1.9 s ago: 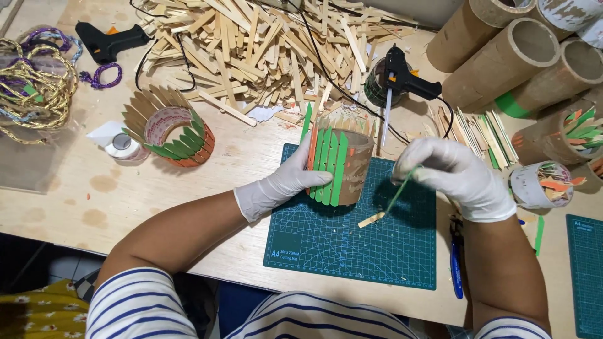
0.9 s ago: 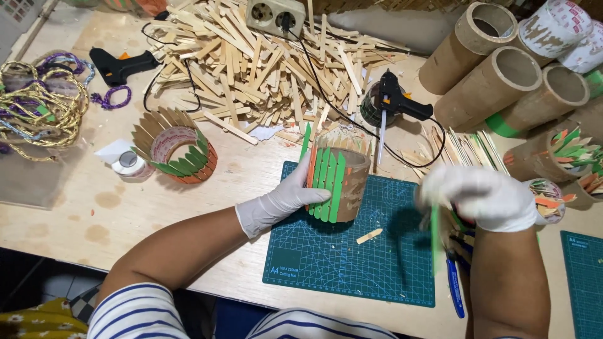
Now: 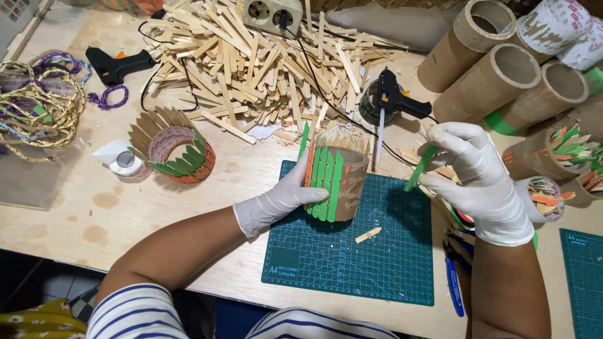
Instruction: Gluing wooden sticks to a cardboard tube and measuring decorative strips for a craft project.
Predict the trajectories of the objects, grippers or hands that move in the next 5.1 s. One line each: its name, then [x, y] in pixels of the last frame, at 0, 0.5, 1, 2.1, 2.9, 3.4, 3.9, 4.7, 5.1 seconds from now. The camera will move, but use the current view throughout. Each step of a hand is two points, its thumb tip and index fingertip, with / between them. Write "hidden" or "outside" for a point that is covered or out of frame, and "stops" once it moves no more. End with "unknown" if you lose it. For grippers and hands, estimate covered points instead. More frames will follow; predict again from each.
green pointed wooden stick: [420, 169] [423, 176] [349, 195] [350, 190] stops
right hand: [420, 178]/[432, 136] [435, 185]/[446, 146] [350, 212]/[351, 166] [344, 224]/[347, 161] [338, 219]/[346, 156] [338, 219]/[346, 157] [339, 218]/[346, 158] [339, 225]/[347, 157] [338, 224]/[348, 156]

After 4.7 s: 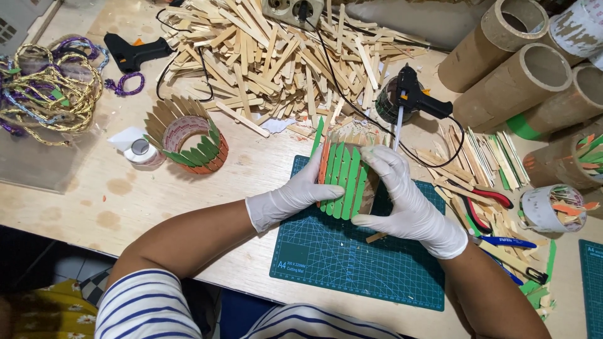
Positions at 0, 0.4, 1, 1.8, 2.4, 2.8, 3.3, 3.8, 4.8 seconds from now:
left hand: [345, 194]/[337, 139] [345, 193]/[337, 138] [343, 192]/[338, 139] [354, 200]/[333, 128] [349, 207]/[328, 136] stops

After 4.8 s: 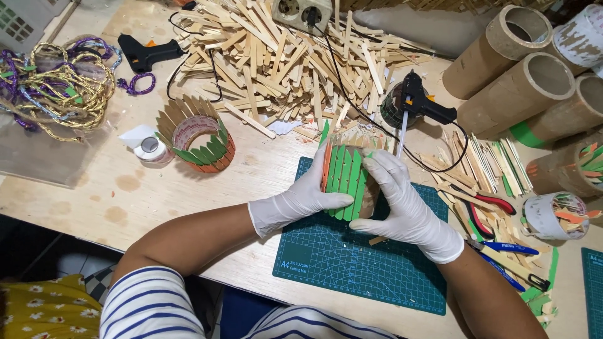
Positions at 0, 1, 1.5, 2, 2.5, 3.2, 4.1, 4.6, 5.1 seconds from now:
right hand: [348, 229]/[363, 159] [360, 199]/[369, 152] [363, 194]/[364, 163] [364, 194]/[361, 171] [364, 192]/[361, 170] [367, 192]/[362, 169] [375, 188]/[364, 173] [374, 190]/[364, 172] [361, 200]/[364, 168]

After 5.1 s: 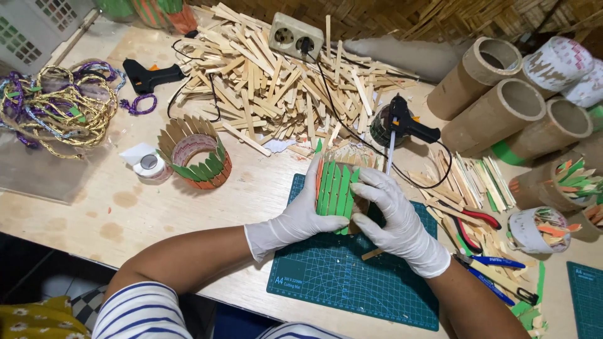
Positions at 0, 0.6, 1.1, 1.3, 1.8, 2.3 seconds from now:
right hand: [352, 216]/[354, 185] [337, 233]/[346, 188] [339, 233]/[345, 188] [338, 233]/[346, 187] [339, 232]/[347, 190] [345, 233]/[347, 184]

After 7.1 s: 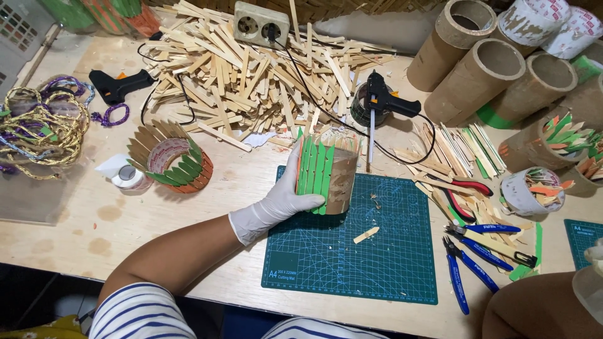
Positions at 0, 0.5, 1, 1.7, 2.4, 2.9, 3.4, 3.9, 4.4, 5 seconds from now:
cardboard tube covered with green and orange sticks: [326, 176] [326, 175] [327, 177] [326, 175] [321, 170] [322, 167] stops
green pointed wooden stick: [327, 180] [327, 180] [328, 182] [335, 178] [336, 172] [335, 171] stops
left hand: [325, 203]/[305, 136] [325, 203]/[305, 137] [325, 201]/[307, 138] [330, 205]/[306, 139] [324, 187]/[303, 134] [323, 188]/[299, 133] [323, 184]/[298, 133] stops

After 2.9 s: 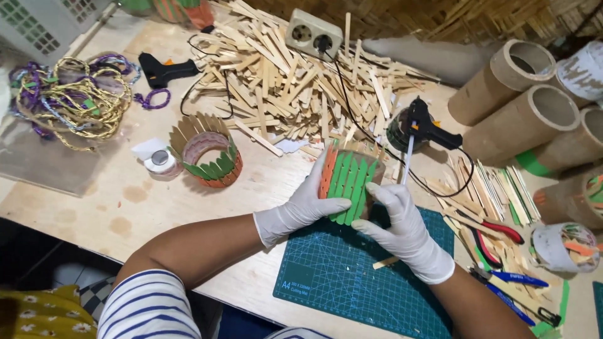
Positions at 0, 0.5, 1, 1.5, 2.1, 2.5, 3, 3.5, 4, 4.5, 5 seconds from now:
right hand: [354, 223]/[369, 186] [354, 222]/[368, 184] [355, 216]/[362, 188] [349, 225]/[363, 189] [350, 221]/[364, 187] [351, 219]/[364, 185] [349, 220]/[363, 185] [350, 222]/[363, 186] [349, 223]/[363, 188] [435, 156]/[440, 126] [441, 154]/[447, 119]

